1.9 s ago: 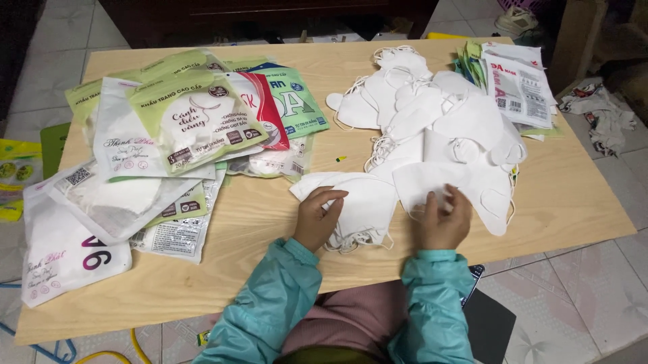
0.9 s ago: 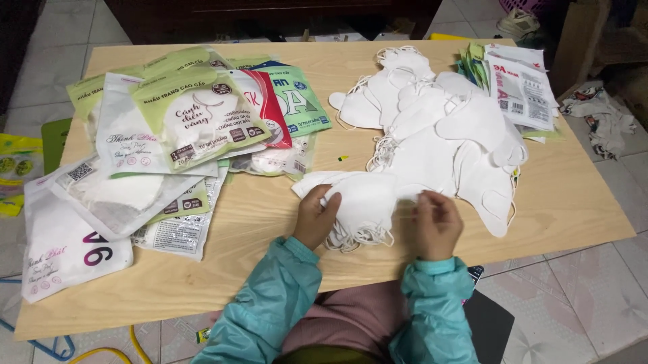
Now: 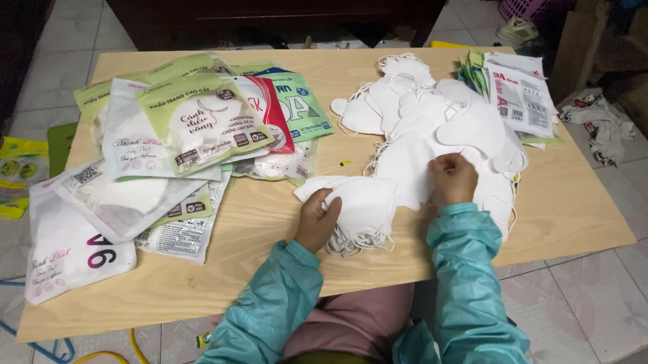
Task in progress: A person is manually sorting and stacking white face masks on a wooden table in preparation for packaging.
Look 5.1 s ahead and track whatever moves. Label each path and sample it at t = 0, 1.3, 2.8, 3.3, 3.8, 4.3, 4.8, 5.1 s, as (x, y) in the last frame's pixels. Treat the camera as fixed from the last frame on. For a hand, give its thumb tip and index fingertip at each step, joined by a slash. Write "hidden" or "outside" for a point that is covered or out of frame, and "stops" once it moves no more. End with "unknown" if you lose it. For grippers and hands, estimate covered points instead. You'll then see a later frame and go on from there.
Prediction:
stack of white face masks: (356, 214) (356, 214) (358, 212) (363, 216) (421, 212) (419, 206) (440, 219) (440, 219)
white face mask: (412, 172) (364, 204) hidden hidden hidden hidden hidden hidden
white face mask: hidden (415, 161) (361, 205) hidden hidden hidden hidden hidden
left hand: (337, 201)/(340, 197) (341, 202)/(341, 201) (334, 204)/(338, 206) (324, 200)/(323, 188) (316, 191)/(320, 185) (329, 201)/(324, 187) (329, 204)/(338, 192) (333, 206)/(339, 193)
right hand: (434, 164)/(439, 162) (414, 174)/(428, 165) (402, 223)/(401, 217) (370, 230)/(395, 203) (427, 219)/(475, 203) (426, 207)/(450, 207) (442, 208)/(445, 211) (458, 212)/(460, 215)

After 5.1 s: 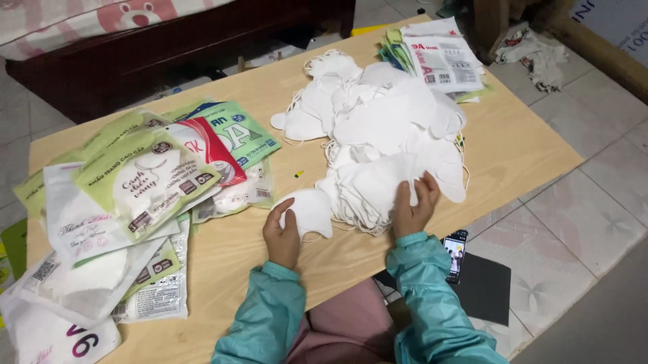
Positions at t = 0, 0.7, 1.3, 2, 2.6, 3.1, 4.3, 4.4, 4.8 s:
white face mask: (383, 181) (326, 210) (322, 218) hidden hidden hidden hidden hidden hidden
white face mask: hidden (391, 190) (391, 190) (325, 214) (314, 221) (309, 221) (309, 221) (309, 221) hidden
white face mask: hidden hidden hidden hidden (384, 190) (384, 190) (384, 188) (382, 189) (316, 222)
left hand: (291, 213)/(292, 200) (297, 216)/(303, 212) (279, 209)/(297, 210) (288, 210)/(291, 201) (293, 218)/(298, 208) (288, 221)/(293, 209) stops
right hand: (405, 182)/(408, 184) (346, 219)/(349, 213) (354, 219)/(362, 196) (357, 217)/(356, 206) (335, 229)/(344, 207) (404, 202)/(426, 181) (408, 187)/(418, 176) (407, 188)/(417, 181) (334, 225)/(340, 208)

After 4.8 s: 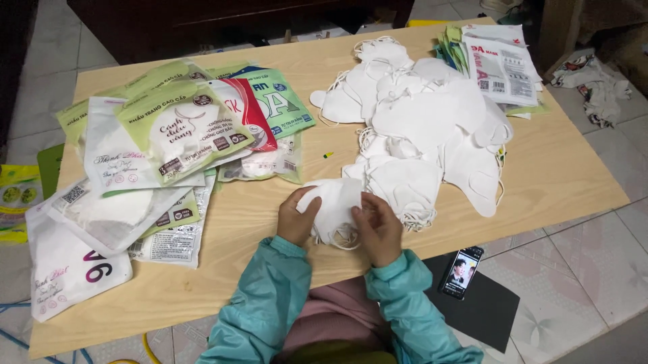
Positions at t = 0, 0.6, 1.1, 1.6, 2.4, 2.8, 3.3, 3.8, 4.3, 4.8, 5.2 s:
white face mask: (406, 186) (405, 187) (419, 179) (341, 205) (339, 206) hidden hidden hidden hidden hidden hidden
white face mask: hidden hidden hidden (406, 181) (412, 180) (344, 207) (333, 211) (333, 211) hidden hidden hidden
white face mask: hidden hidden hidden hidden hidden (408, 182) (404, 191) (386, 195) (330, 211) (330, 211) hidden
white face mask: hidden hidden hidden hidden hidden hidden hidden hidden (402, 189) (406, 181) (332, 208)
left hand: (318, 197)/(315, 185) (318, 200)/(322, 193) (315, 199)/(322, 192) (318, 196)/(318, 192) (315, 201)/(320, 192) (313, 196)/(319, 195) (318, 200)/(317, 185) (311, 188)/(321, 193) (310, 196)/(311, 188) stops
right hand: (354, 211)/(364, 196) (428, 189)/(442, 180) (450, 181)/(454, 177) (373, 202)/(377, 191) (435, 182)/(449, 181) (378, 201)/(388, 197) (412, 198)/(437, 180) (424, 187)/(427, 183) (422, 182)/(451, 169) (444, 179)/(449, 176) (365, 201)/(370, 187)

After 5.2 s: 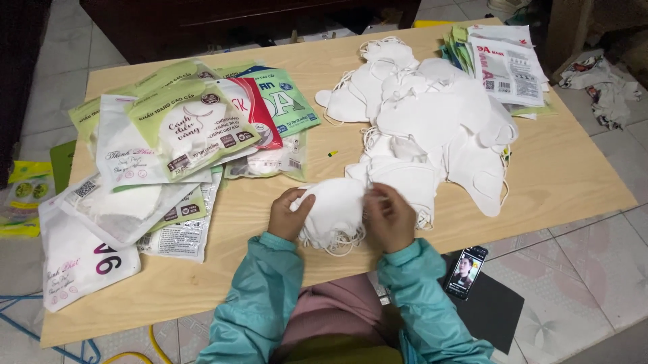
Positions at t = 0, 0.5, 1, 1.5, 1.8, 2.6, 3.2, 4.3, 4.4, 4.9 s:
white face mask: (406, 182) (402, 187) (401, 188) (329, 201) (335, 201) hidden hidden hidden hidden hidden
white face mask: hidden hidden hidden (407, 186) (401, 186) (337, 205) (335, 203) (335, 203) (335, 203) hidden
white face mask: hidden hidden hidden hidden hidden (409, 183) (402, 184) (397, 183) (396, 183) (367, 192)
left hand: (312, 197)/(312, 194) (310, 196)/(309, 194) (311, 194)/(310, 192) (289, 192)/(294, 179) (312, 203)/(308, 181) (317, 202)/(315, 193) (315, 200)/(319, 192) (318, 199)/(313, 183) (318, 200)/(320, 190) (312, 198)/(322, 197)
right hand: (368, 199)/(373, 186) (425, 192)/(436, 183) (430, 188)/(436, 186) (354, 206)/(360, 200) (424, 179)/(439, 172) (367, 195)/(370, 190) (435, 181)/(443, 176) (419, 191)/(434, 178) (419, 190)/(433, 178) (401, 182)/(406, 178)

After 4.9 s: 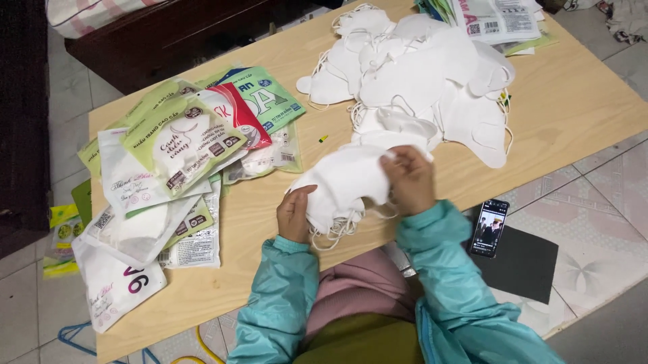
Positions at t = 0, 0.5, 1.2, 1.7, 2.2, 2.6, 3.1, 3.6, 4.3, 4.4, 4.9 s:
white face mask: (354, 175) (332, 193) hidden hidden hidden hidden hidden hidden hidden hidden hidden
white face mask: hidden (389, 158) (348, 176) (330, 193) (330, 193) (330, 193) hidden hidden hidden hidden hidden
white face mask: hidden hidden hidden (387, 159) (386, 160) (382, 153) (330, 195) (329, 195) hidden hidden hidden
white face mask: hidden hidden hidden hidden hidden hidden (389, 152) (389, 162) (330, 195) stops
left hand: (304, 192)/(315, 188) (312, 192)/(299, 175) (299, 192)/(314, 187) (310, 194)/(285, 171) (314, 197)/(314, 188) (311, 195)/(315, 190) (312, 195)/(311, 189) (314, 196)/(313, 187) (312, 196)/(313, 196) (312, 196)/(312, 196) (312, 195)/(297, 175)
right hand: (386, 157)/(391, 152) (411, 157)/(433, 136) (384, 159)/(388, 154) (408, 167)/(421, 150) (407, 168)/(414, 161) (405, 156)/(410, 149) (372, 179)/(372, 164) (417, 167)/(427, 158) (356, 187)/(360, 177) (377, 173)/(382, 160) (409, 155)/(415, 152)

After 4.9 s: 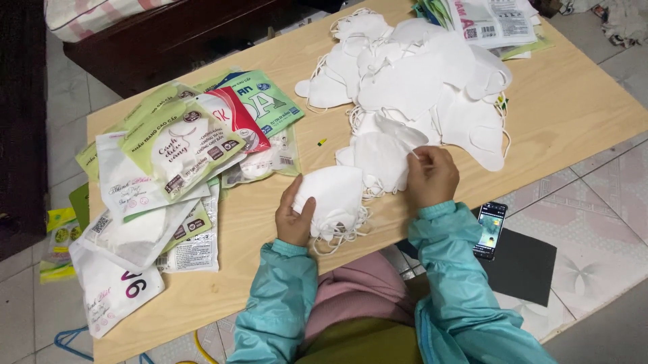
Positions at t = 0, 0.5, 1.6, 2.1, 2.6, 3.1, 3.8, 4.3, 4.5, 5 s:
white face mask: (385, 159) (332, 189) (331, 196) hidden hidden hidden hidden hidden hidden hidden
white face mask: hidden (383, 153) (384, 149) (332, 195) (332, 195) hidden hidden hidden hidden hidden
white face mask: hidden hidden hidden (378, 158) (386, 137) (331, 194) (333, 194) hidden hidden hidden
white face mask: hidden hidden hidden hidden hidden (372, 157) (386, 153) (343, 180) (333, 194) (326, 194)
white face mask: hidden hidden hidden hidden hidden hidden hidden (392, 137) (392, 137) (378, 163)
left hand: (312, 197)/(298, 177) (299, 197)/(312, 193) (311, 197)/(314, 192) (314, 200)/(311, 196) (316, 200)/(314, 192) (312, 197)/(312, 193) (316, 200)/(312, 187) (307, 198)/(314, 192) (305, 196)/(312, 192) (298, 193)/(313, 196)
right hand: (409, 157)/(415, 155) (370, 172)/(371, 166) (426, 144)/(431, 141) (392, 165)/(404, 157) (414, 147)/(420, 140) (364, 185)/(364, 180) (410, 148)/(415, 143) (381, 165)/(385, 170) (368, 179)/(370, 181) (414, 152)/(414, 153)

